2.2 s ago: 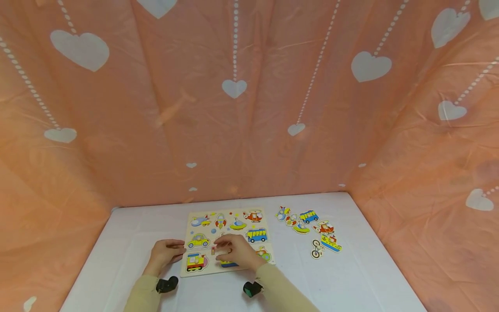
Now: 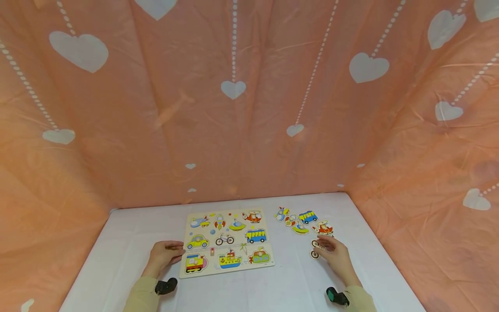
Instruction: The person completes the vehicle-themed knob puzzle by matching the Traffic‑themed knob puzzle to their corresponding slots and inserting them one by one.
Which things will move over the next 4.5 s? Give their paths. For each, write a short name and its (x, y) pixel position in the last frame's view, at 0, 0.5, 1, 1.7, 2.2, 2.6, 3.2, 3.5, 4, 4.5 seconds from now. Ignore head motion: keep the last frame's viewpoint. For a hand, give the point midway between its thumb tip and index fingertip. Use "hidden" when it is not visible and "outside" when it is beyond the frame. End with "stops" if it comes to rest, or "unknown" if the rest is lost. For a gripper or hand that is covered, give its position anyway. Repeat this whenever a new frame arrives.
bicycle puzzle piece: (316, 250) (316, 250) (316, 249) (316, 249) (312, 249) (309, 248) (307, 247) (303, 247) (287, 244) (262, 239)
right hand: (312, 243) (316, 246) (315, 248) (314, 248) (308, 248) (305, 247) (303, 248) (299, 248) (283, 244) (257, 241)

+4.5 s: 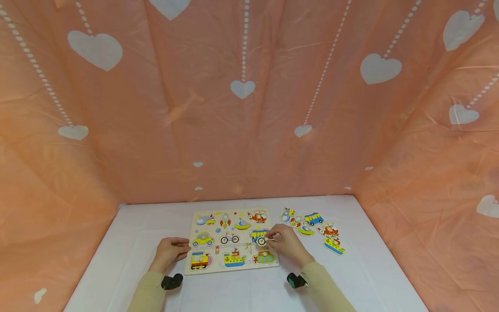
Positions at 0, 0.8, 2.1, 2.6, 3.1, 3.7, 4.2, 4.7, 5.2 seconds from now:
bicycle puzzle piece: (267, 239) (240, 235) (230, 238) stops
right hand: (262, 241) (235, 236) (224, 238) (224, 237) (238, 227) (266, 217) (284, 214) (294, 220) (295, 221)

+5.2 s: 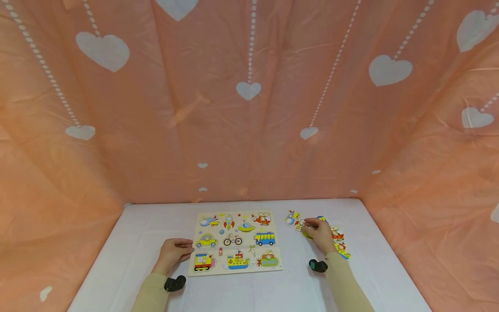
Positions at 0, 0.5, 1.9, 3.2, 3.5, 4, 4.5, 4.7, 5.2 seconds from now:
rocket puzzle piece: (299, 225) (300, 225) (300, 225) (283, 223) (269, 222) (252, 222) (242, 222) (239, 223) (235, 224)
right hand: (300, 224) (298, 224) (299, 224) (281, 221) (268, 219) (249, 220) (240, 220) (236, 221) (232, 222)

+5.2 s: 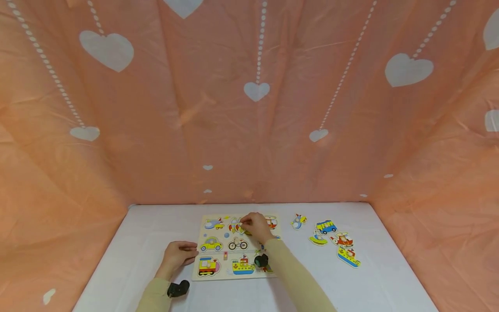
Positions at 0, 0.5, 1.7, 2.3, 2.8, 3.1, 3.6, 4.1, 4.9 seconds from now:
right hand: (237, 225) (231, 224) (236, 221) (257, 214) (277, 211) (287, 212) (298, 216) (298, 219) (296, 220)

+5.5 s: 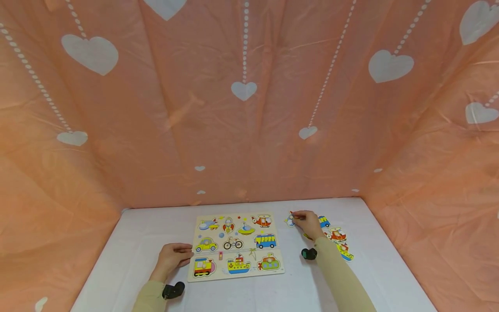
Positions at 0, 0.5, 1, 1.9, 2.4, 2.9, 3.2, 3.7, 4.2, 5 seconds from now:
airplane puzzle piece: (292, 218) (292, 219) (292, 219) (289, 222) (280, 218) (264, 218) (252, 220) (236, 221) (228, 222) (216, 224)
right hand: (289, 218) (289, 218) (289, 219) (287, 221) (277, 217) (260, 217) (249, 219) (233, 220) (226, 220) (215, 222)

